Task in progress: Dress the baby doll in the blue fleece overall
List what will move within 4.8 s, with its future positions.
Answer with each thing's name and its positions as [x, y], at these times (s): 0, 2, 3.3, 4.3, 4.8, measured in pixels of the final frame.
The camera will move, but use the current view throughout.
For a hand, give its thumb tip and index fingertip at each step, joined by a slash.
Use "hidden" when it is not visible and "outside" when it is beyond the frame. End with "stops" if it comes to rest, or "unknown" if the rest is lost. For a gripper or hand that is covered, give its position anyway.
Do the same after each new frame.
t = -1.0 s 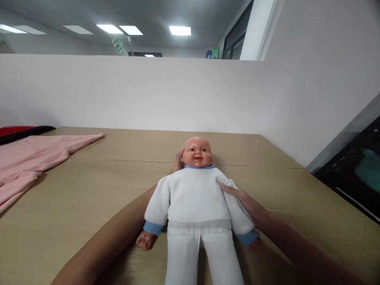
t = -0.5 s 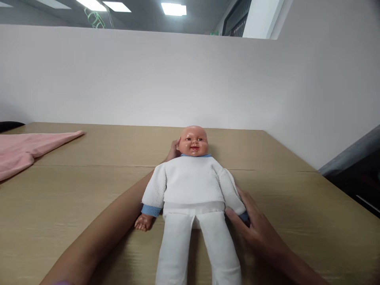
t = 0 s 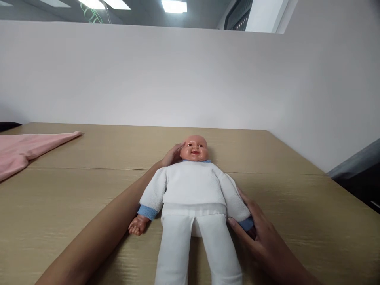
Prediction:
baby doll in white clothes: [194, 203] [193, 191] stops

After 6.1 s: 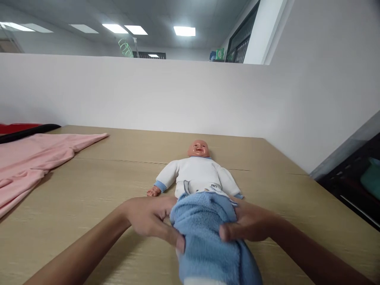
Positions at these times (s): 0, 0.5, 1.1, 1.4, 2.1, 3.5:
blue fleece overall: [209, 234] [210, 252] [204, 225] [202, 231] [191, 271] [214, 244]
left hand: [184, 257]/[181, 253] outside/[207, 276] [184, 221]/[185, 210] [186, 234]/[188, 211] outside/[182, 254] [184, 240]/[181, 209]
right hand: [219, 246]/[193, 204] outside/[199, 251] [208, 218]/[206, 213] [207, 227]/[212, 229] [204, 275]/[198, 262] [233, 233]/[213, 207]

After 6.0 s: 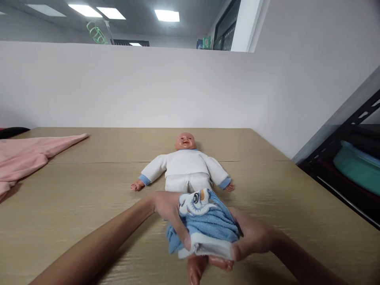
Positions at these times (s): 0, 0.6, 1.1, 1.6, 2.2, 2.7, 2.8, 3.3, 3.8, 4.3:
blue fleece overall: [204, 224] [217, 242] [218, 253] [218, 254] [208, 230] [200, 229] [198, 228] [193, 218] stops
left hand: [176, 259]/[206, 239] [208, 244]/[216, 223] [205, 253]/[210, 210] [205, 256]/[211, 212] [204, 243]/[212, 209] [201, 244]/[200, 218] [189, 242]/[192, 213] [173, 199]/[174, 201] [171, 206]/[172, 204] [169, 191]/[167, 194]

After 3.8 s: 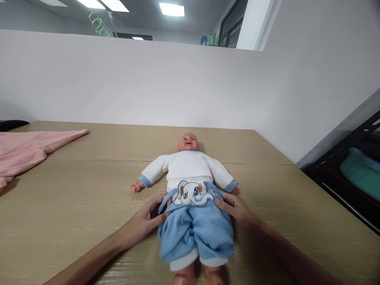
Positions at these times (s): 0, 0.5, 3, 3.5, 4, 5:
blue fleece overall: [195, 222] [193, 221] hidden [188, 199] [192, 204] [189, 204]
left hand: [173, 210]/[174, 207] [172, 194]/[169, 197] unknown

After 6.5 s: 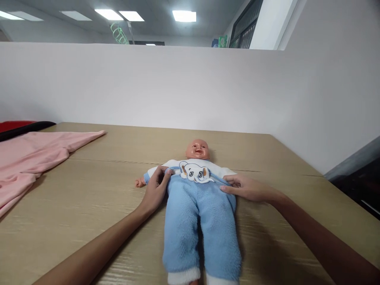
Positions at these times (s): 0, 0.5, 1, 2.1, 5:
left hand: [171, 170]/[173, 174] [173, 171]/[174, 176] [172, 171]/[174, 175] [169, 173]/[169, 173] [181, 153]/[182, 158]
right hand: [220, 189]/[223, 192] [221, 194]/[214, 172] unknown

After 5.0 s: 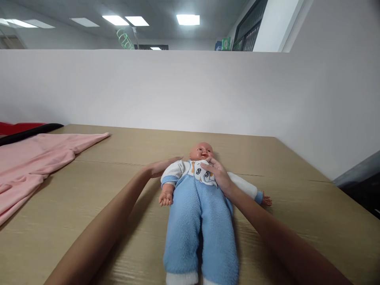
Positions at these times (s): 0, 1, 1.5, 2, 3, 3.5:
blue fleece overall: [201, 215] [200, 215] [198, 220] stops
left hand: [184, 156]/[185, 162] [163, 177]/[168, 165] [230, 185]/[228, 178] [233, 182]/[237, 180] [225, 173]/[221, 174] [217, 166]/[218, 162]
right hand: [201, 164]/[206, 165] [240, 190]/[239, 184] [257, 205]/[255, 191] [236, 178]/[236, 168] unknown

